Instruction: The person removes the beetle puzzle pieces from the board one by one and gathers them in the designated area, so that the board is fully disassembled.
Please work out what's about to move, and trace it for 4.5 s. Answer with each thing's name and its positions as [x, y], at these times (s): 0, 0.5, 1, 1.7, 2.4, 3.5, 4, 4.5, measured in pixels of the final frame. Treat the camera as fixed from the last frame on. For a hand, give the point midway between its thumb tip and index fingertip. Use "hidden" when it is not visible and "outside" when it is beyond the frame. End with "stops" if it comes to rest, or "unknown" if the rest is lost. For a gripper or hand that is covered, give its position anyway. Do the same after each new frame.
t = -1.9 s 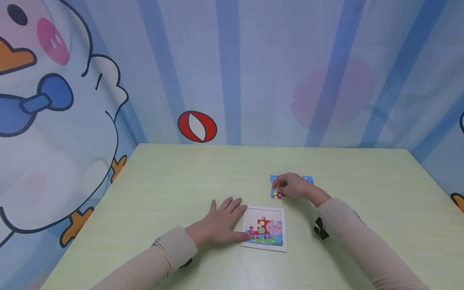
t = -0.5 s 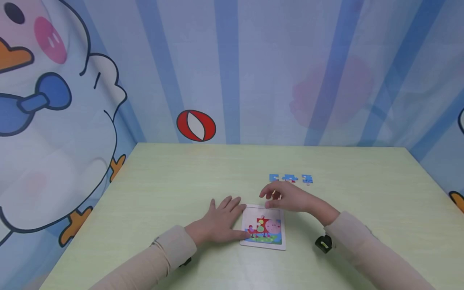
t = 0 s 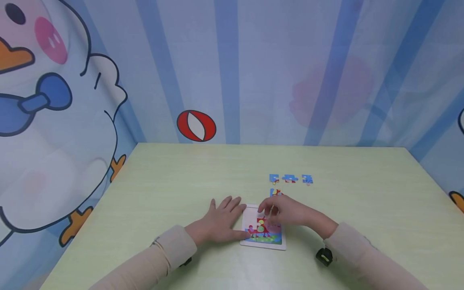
red spotted puzzle piece: [261, 224] [261, 225] [262, 225] [262, 223] [263, 221] [269, 212] [287, 193] [293, 192]
right hand: [260, 213] [259, 219] [258, 221] [258, 220] [258, 220] [265, 201] [282, 185] [287, 183]

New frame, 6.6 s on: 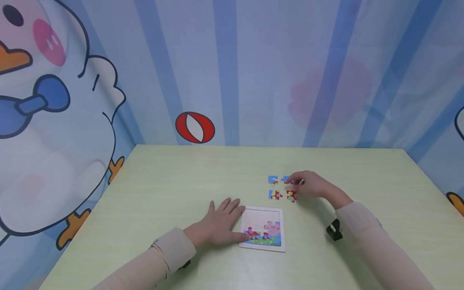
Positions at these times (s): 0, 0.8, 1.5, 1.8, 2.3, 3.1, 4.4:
right hand: [284, 182] [272, 199] [266, 220] [266, 222] [266, 224] [267, 221] [270, 218]

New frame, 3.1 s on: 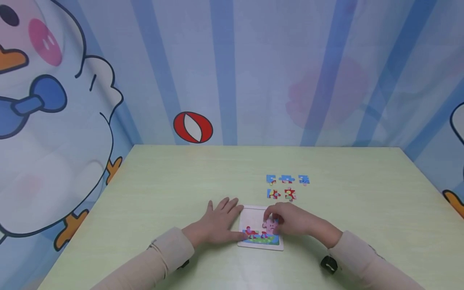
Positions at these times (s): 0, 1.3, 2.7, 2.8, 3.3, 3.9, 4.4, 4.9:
pink puzzle piece: [271, 226] [271, 224] [306, 193] stops
right hand: [266, 220] [269, 217] [299, 186] [299, 187] [300, 188] [301, 188] [297, 183] [275, 190]

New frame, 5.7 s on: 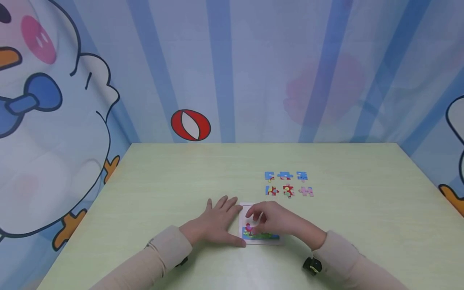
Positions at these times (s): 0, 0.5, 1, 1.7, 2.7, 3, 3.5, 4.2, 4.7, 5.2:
blue and magenta corner puzzle piece: [248, 231] [248, 231] [248, 231] [247, 231] [248, 232] [248, 232] [248, 231] [253, 219] [271, 207] [274, 208]
white square puzzle board: [261, 224] [261, 224] [261, 224] [261, 224] [261, 224] [261, 224] [261, 224] [253, 229] [248, 232] [243, 234]
right hand: [248, 219] [246, 225] [247, 226] [247, 226] [247, 227] [248, 227] [246, 227] [251, 212] [266, 199] [268, 201]

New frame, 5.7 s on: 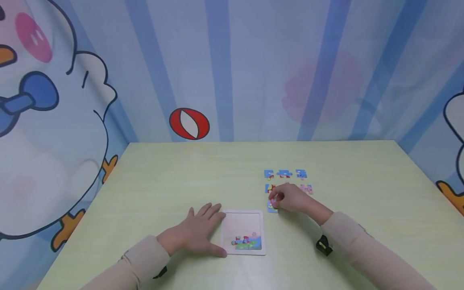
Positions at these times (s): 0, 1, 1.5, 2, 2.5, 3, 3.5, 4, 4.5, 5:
green and blue edge puzzle piece: [241, 242] [241, 242] [241, 242] [241, 244] [241, 243] [240, 243] [241, 243] [243, 239] [258, 221] [286, 207]
right hand: [268, 199] [252, 204] [243, 229] [239, 236] [241, 237] [240, 237] [240, 234] [244, 228] [259, 211] [283, 199]

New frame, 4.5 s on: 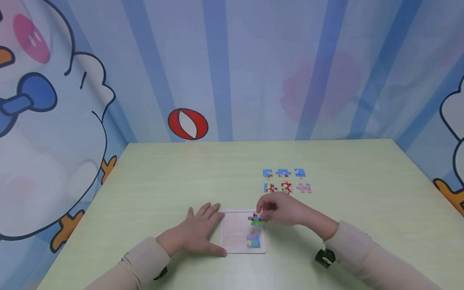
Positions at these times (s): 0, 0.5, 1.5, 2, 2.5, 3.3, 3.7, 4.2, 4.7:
green and blue edge puzzle piece: [257, 219] [284, 205] [290, 207] stops
right hand: [258, 210] [281, 198] [286, 199] [285, 197] [275, 193] [252, 225] [249, 232] [249, 237] [250, 236]

